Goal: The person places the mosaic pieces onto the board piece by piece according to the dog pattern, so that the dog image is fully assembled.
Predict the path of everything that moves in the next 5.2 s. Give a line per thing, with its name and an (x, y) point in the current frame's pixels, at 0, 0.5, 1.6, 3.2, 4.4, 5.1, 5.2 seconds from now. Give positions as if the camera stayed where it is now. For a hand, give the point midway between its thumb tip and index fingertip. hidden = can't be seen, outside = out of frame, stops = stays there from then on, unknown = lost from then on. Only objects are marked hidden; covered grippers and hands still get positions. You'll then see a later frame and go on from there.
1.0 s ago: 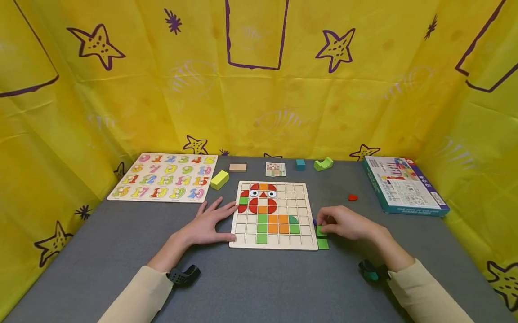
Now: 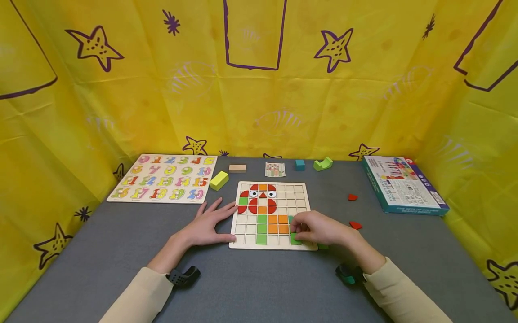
red quarter-circle mosaic tile: (352, 197) (352, 197) hidden (335, 194) (285, 191) (281, 193) (281, 193)
right hand: (292, 240) (293, 240) (342, 201) (331, 198) (280, 193) (276, 193) (276, 194)

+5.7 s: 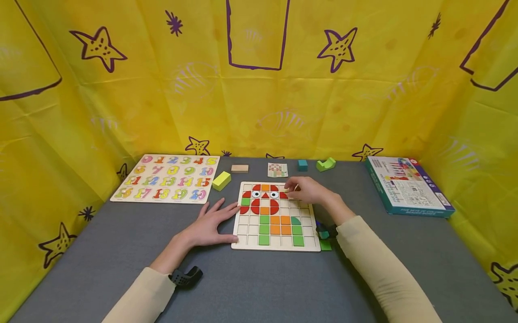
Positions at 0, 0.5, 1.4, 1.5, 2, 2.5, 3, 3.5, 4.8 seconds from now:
green square mosaic tile: (325, 245) (325, 245) (325, 245) (325, 245) (326, 246) (325, 247) (307, 223) (292, 204) (283, 203)
right hand: (284, 194) (304, 201) (326, 239) (326, 241) (323, 250) (323, 247) (305, 223) (290, 204) (281, 203)

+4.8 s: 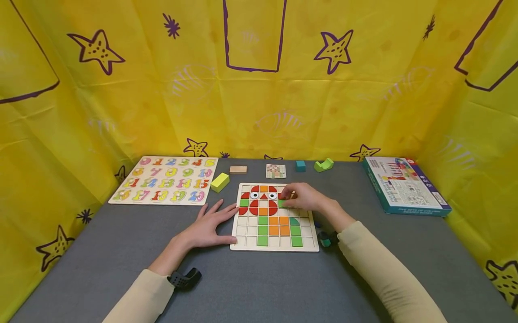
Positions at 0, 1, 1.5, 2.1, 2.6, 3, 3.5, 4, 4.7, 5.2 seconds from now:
red quarter-circle mosaic tile: (358, 225) (358, 225) (355, 225) (352, 225) (335, 218) (317, 213) (300, 209) (286, 210) stops
right hand: (279, 203) (327, 209) (349, 224) (350, 229) (331, 219) (312, 214) (294, 209) (282, 209) (279, 213) (277, 214)

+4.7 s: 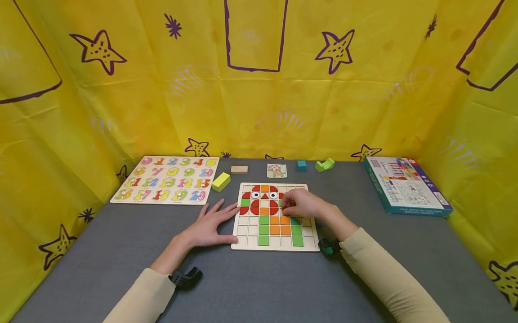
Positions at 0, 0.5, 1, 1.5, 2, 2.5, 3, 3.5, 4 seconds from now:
right hand: (280, 213) (278, 214) (281, 214) (288, 211) (309, 215) (317, 226) stops

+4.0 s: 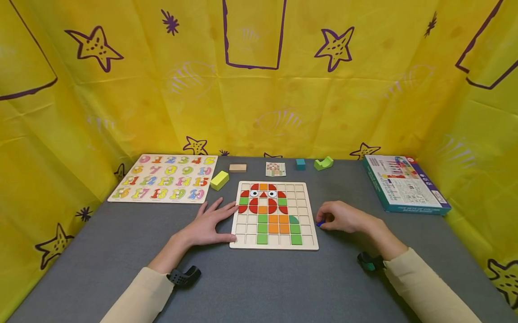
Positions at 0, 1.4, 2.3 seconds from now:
small blue mosaic tile: (320, 223) (304, 220) (303, 220)
right hand: (317, 227) (301, 226) (300, 225)

